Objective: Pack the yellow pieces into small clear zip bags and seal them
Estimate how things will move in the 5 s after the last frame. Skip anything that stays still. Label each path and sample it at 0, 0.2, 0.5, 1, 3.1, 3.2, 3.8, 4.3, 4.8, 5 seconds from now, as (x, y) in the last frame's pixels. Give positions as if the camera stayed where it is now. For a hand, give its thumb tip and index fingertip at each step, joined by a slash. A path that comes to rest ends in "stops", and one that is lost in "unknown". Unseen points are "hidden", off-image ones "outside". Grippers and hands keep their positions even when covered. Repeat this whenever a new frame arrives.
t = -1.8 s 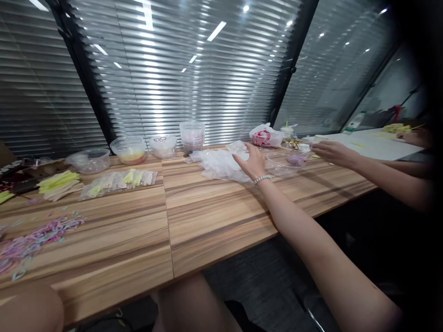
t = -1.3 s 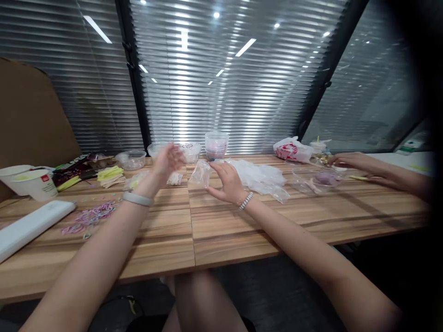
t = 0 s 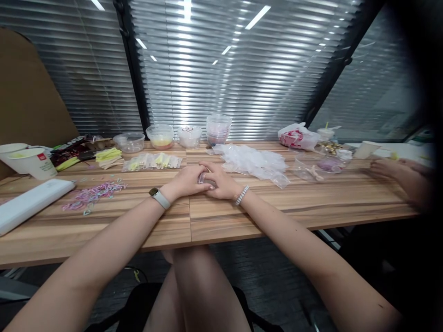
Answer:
small clear zip bag: (206, 179) (207, 175) (207, 174) (206, 176) (200, 176) (201, 175) (193, 163) stops
bundle of pale beige strips: (313, 172) (313, 172) (313, 172) (313, 172) hidden (308, 152) (216, 133) (203, 157) (202, 160) (203, 164)
left hand: (212, 185)/(208, 176) (212, 183)/(210, 171) (212, 181)/(210, 169) (209, 180)/(208, 167) (204, 180)/(204, 166) (204, 180)/(205, 166) (199, 168)/(194, 154) stops
right hand: (207, 189)/(200, 180) (207, 183)/(200, 175) (210, 182)/(200, 170) (211, 183)/(200, 169) unknown

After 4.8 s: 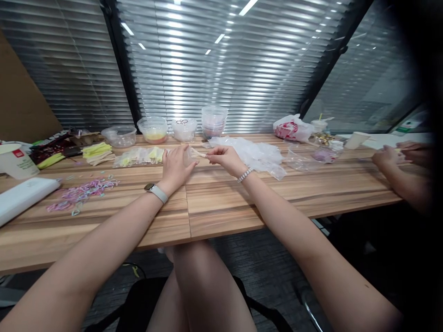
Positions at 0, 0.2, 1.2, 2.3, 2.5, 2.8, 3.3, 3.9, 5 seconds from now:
small clear zip bag: (190, 158) (192, 157) (197, 159) (192, 159) (200, 161) (202, 160) (192, 152) (139, 142) hidden
bundle of pale beige strips: (199, 153) (200, 158) (200, 158) (191, 160) (198, 160) (200, 159) (188, 154) (137, 142) hidden
left hand: (196, 161)/(190, 146) (196, 162)/(191, 147) (200, 167)/(200, 153) (199, 165)/(190, 146) (201, 168)/(197, 147) (202, 170)/(199, 150) (191, 163)/(190, 149) (150, 146)/(136, 138) (200, 170)/(194, 158)
right hand: (205, 157)/(209, 157) (206, 161)/(210, 159) (203, 161)/(204, 155) (206, 151)/(207, 149) (199, 162)/(201, 151) (201, 161)/(203, 152) (208, 153)/(211, 148) (207, 157)/(209, 148) (204, 162)/(203, 150)

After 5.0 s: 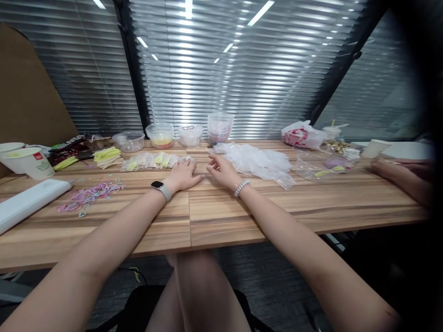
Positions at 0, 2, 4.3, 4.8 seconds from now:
small clear zip bag: hidden (259, 138) (207, 174) (208, 172)
left hand: (205, 176)/(199, 163) (202, 170)/(198, 157) (213, 179)/(210, 164) (212, 179)/(209, 162)
right hand: (209, 168)/(208, 156) (263, 141)/(258, 140) unknown

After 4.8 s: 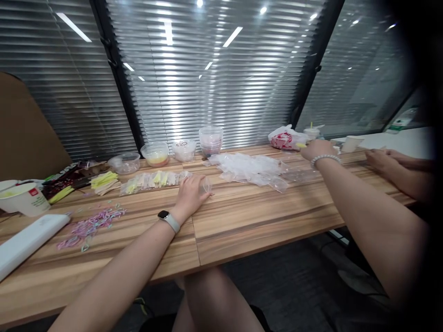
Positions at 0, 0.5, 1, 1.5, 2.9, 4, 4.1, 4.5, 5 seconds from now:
small clear zip bag: (206, 186) (209, 183) (209, 181) (202, 182) (199, 186) (199, 182) (199, 181) (190, 182) (165, 181)
bundle of yellow strips: hidden (228, 146) (216, 159) (205, 177) (198, 185) (198, 183) (200, 181) (192, 183) (167, 181)
left hand: (211, 193)/(206, 177) (206, 187)/(198, 173) (204, 186)/(196, 174) (203, 184)/(192, 172) (201, 185)/(196, 173) (202, 185)/(192, 169) (203, 186)/(193, 169) (203, 191)/(200, 170) (179, 175)/(180, 171)

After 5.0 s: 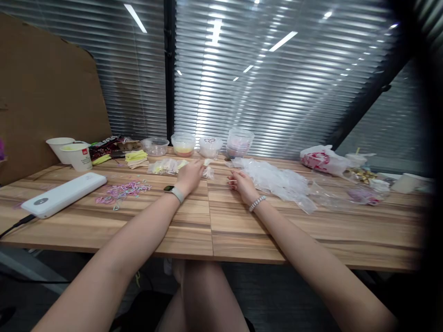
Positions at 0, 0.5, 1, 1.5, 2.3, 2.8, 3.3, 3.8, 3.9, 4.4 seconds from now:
small clear zip bag: (204, 166) (211, 169) stops
small clear zip bag: hidden hidden hidden hidden (263, 162) (228, 175) (226, 180) (226, 180) (227, 180) (230, 181)
left hand: (205, 166)/(206, 163) (203, 172)/(200, 173) (206, 174)/(199, 175) (210, 177)/(208, 175) (227, 189)/(225, 186) (233, 180)/(230, 170) (232, 187)/(225, 161) (232, 185)/(225, 178) (231, 183)/(227, 177) (230, 185)/(230, 169)
right hand: (232, 172)/(232, 174) (225, 177)/(225, 174) (218, 189)/(218, 189) (270, 177)/(276, 168) (259, 161)/(265, 155) (225, 178)/(231, 177) (226, 195)/(221, 184) (231, 192)/(230, 189) (231, 189)/(228, 184) (231, 190)/(223, 177)

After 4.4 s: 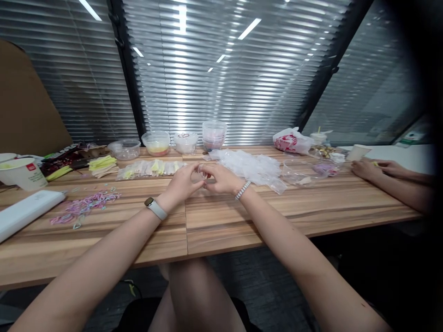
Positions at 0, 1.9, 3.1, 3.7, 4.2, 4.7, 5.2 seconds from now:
small clear zip bag: (204, 176) (194, 177) (192, 175) (192, 172) stops
bundle of pale beige strips: (305, 181) (293, 155) (212, 154) (197, 167) (192, 172) stops
left hand: (204, 180)/(203, 164) (198, 181)/(198, 171) (200, 178)/(193, 167) (200, 177)/(194, 166) (200, 178)/(196, 168) (196, 174)/(189, 159) (201, 178)/(191, 158)
right hand: (206, 185)/(197, 173) (290, 157)/(296, 156) (207, 156)/(211, 151) (199, 166)/(197, 160) (195, 169)/(194, 168) (195, 169)/(196, 158) (199, 168)/(201, 158)

